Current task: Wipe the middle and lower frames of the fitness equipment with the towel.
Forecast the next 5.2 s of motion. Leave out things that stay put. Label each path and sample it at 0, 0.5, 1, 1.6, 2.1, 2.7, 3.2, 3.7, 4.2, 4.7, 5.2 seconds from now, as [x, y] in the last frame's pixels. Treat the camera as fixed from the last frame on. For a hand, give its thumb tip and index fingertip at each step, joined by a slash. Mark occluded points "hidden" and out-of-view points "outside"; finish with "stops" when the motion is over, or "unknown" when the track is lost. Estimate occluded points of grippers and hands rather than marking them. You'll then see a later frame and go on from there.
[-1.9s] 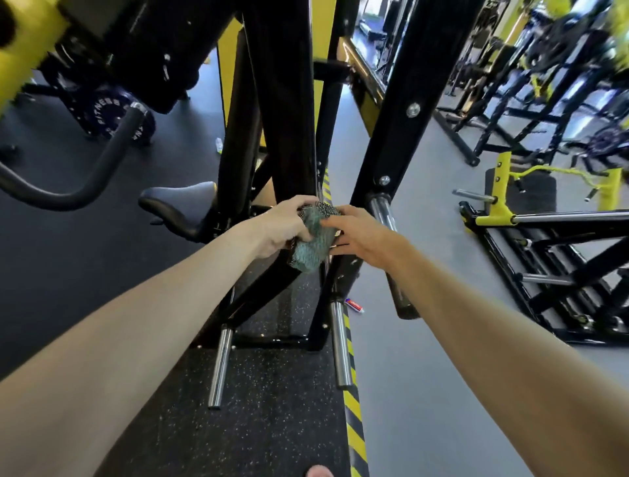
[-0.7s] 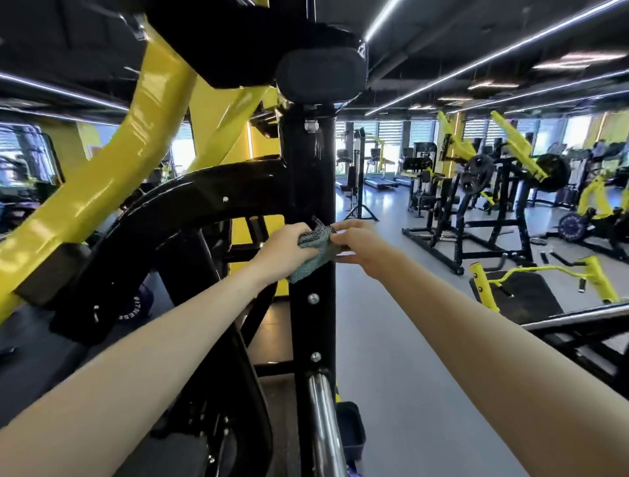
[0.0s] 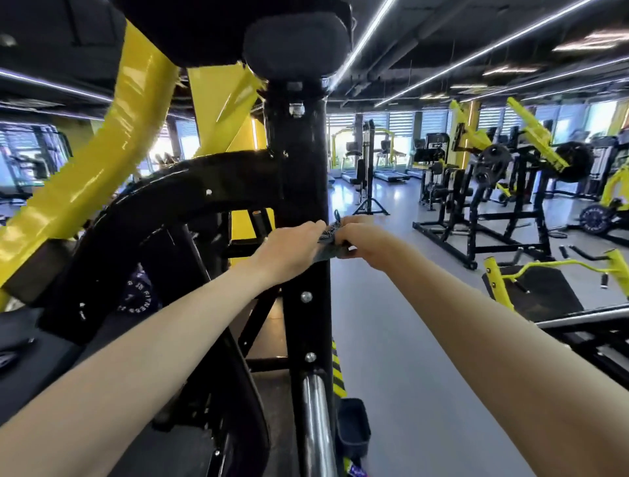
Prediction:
blue-gray towel: [329, 242] [376, 262] [362, 247] [351, 250] [332, 172] [332, 190] [331, 215] [327, 155] [327, 147] [330, 222] [338, 277]
left hand: [325, 242]/[320, 234] [377, 272]/[376, 255] [351, 252]/[350, 244] [331, 266]/[341, 253] [326, 170]/[331, 166] [336, 198]/[325, 195] [335, 220]/[328, 217] [331, 157]/[322, 151] [332, 158]/[321, 148] [333, 231]/[327, 225] [343, 277]/[329, 280]
right hand: [341, 244]/[337, 237] [384, 269]/[383, 261] [367, 249]/[360, 249] [357, 252]/[355, 245] [326, 219]/[322, 216] [304, 206]/[308, 205] [298, 190]/[301, 203] [301, 187]/[290, 188] [302, 188]/[290, 190] [305, 231]/[303, 241] [317, 231]/[306, 245]

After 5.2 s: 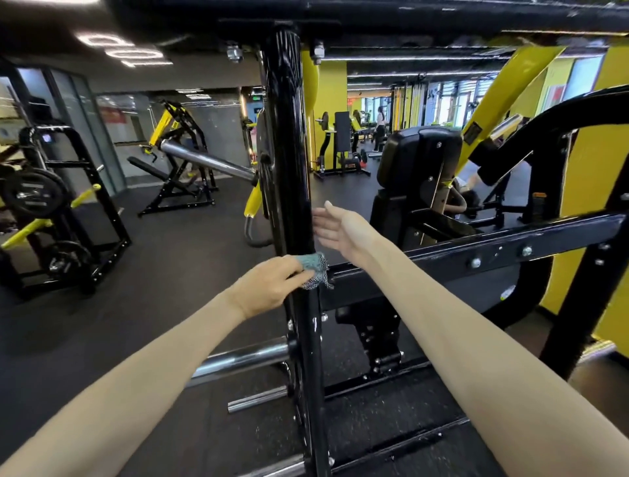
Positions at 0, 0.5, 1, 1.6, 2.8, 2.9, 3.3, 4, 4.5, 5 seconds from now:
blue-gray towel: [313, 269] [308, 248] [287, 217] [279, 239] [306, 192] [287, 146] [292, 137] [298, 123] [299, 106] [313, 236]
left hand: [303, 269]/[307, 266] [298, 251]/[303, 246] [285, 238]/[285, 219] [276, 237]/[285, 250] [302, 207]/[305, 200] [314, 183]/[302, 181] [325, 237]/[311, 232] [224, 179]/[224, 180] [288, 126]/[273, 111] [282, 136]/[265, 119]
right hand: [325, 207]/[309, 216] [328, 227]/[318, 229] [311, 234]/[304, 238] [315, 189]/[298, 199] [320, 233]/[309, 226] [320, 235]/[309, 227] [341, 233]/[328, 226] [307, 109]/[293, 99] [306, 92]/[289, 94] [312, 225]/[300, 223]

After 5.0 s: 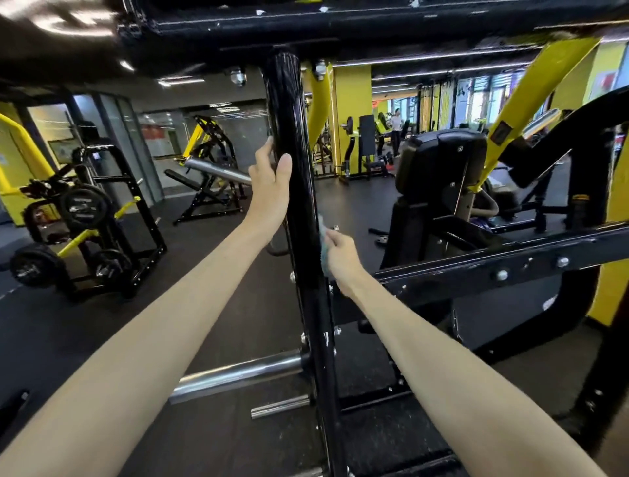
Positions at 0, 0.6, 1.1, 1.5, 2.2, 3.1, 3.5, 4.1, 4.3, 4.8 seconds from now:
blue-gray towel: [323, 248] [321, 262] [314, 281] [310, 310] [316, 350] [328, 341] [327, 333] [326, 338] [326, 344] [329, 373]
left hand: [286, 153]/[270, 137] [265, 243]/[255, 233] [273, 284]/[271, 276] [279, 304]/[278, 295] [295, 346]/[301, 330] [295, 364]/[298, 337] [308, 355]/[304, 330] [302, 363]/[295, 333] [301, 360]/[295, 331] [297, 374]/[298, 342]
right hand: [322, 238]/[311, 235] [320, 270]/[332, 241] [323, 317]/[312, 279] [326, 340]/[311, 310] [327, 376]/[313, 339] [327, 346]/[330, 337] [324, 331]/[328, 331] [323, 331]/[327, 336] [321, 338]/[328, 348] [329, 363]/[334, 373]

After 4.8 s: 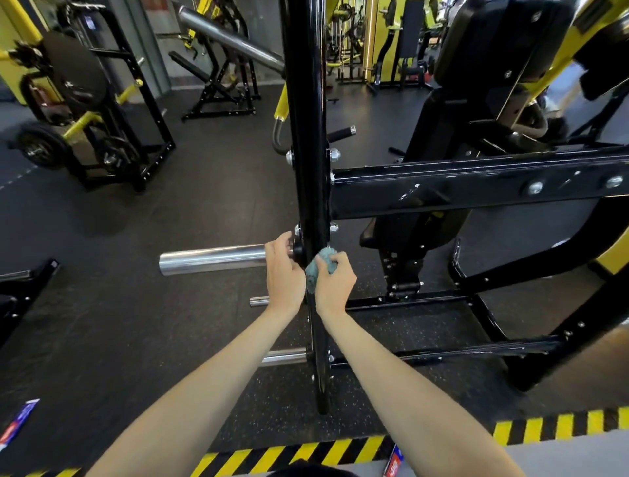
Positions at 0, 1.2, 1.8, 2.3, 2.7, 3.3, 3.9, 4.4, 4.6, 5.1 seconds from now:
blue-gray towel: [319, 266] [332, 270] [315, 267] [302, 277] [330, 282] [331, 280] [331, 294] [331, 320] [330, 305] [323, 299]
left hand: [286, 263]/[291, 232] [297, 286]/[292, 248] [298, 307]/[283, 282] [267, 308]/[271, 273] [285, 292]/[286, 272] [293, 279]/[291, 273] [291, 293]/[286, 280] [307, 316]/[299, 293] [299, 309]/[296, 293] [306, 312]/[303, 295]
right hand: [321, 257]/[325, 266] [334, 263]/[326, 262] [308, 264]/[321, 266] [302, 270]/[309, 277] [328, 286]/[334, 278] [332, 281]/[330, 268] [331, 299]/[326, 289] [330, 322]/[328, 315] [331, 314]/[331, 300] [316, 320]/[318, 304]

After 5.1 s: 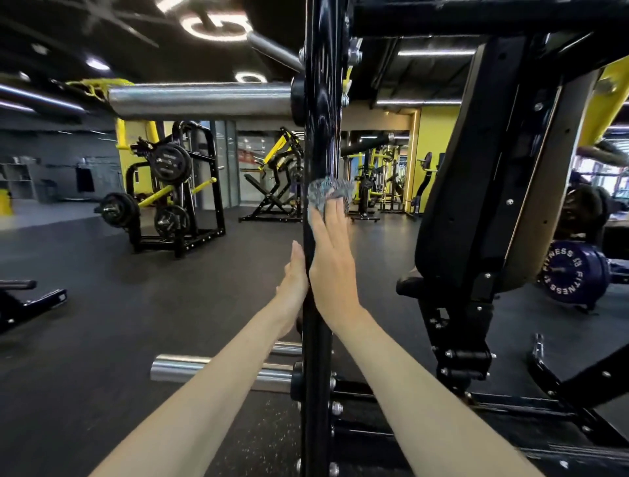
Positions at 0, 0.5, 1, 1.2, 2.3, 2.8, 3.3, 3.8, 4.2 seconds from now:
blue-gray towel: [329, 194] [307, 234] [310, 128] [331, 53] [318, 88] [320, 213] [340, 282] [345, 311] hidden
left hand: [301, 241]/[303, 247] [312, 250]/[305, 251] [291, 230]/[276, 216] [313, 213]/[294, 196] [305, 211]/[301, 192] [292, 251]/[288, 226] [350, 325]/[348, 306] [334, 339]/[320, 330] [335, 347]/[324, 335]
right hand: [315, 246]/[321, 205] [310, 271]/[301, 240] [325, 185]/[303, 149] [334, 115]/[317, 59] [333, 135]/[308, 100] [329, 267]/[310, 222] [347, 308]/[350, 276] [339, 362]/[333, 331] [294, 371]/[338, 324]

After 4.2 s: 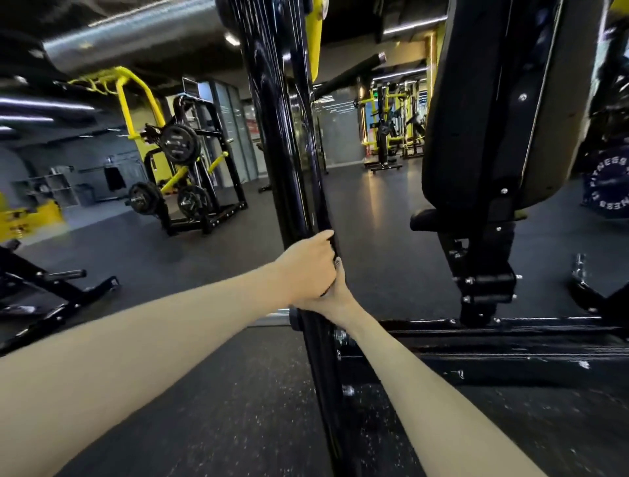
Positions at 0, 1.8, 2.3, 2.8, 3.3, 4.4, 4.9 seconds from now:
blue-gray towel: hidden hidden hidden [329, 247] [297, 281] hidden [319, 247]
left hand: [320, 274]/[311, 266] [320, 248]/[306, 251] [309, 268]/[301, 265] [323, 273]/[328, 250] [319, 294]/[315, 276] [321, 297]/[320, 284] [309, 264]/[315, 236]
right hand: [283, 301]/[333, 258] [302, 309]/[314, 275] [324, 277]/[314, 287] [353, 261]/[313, 280] [347, 261]/[308, 282] [359, 259]/[319, 275] [352, 267]/[319, 285]

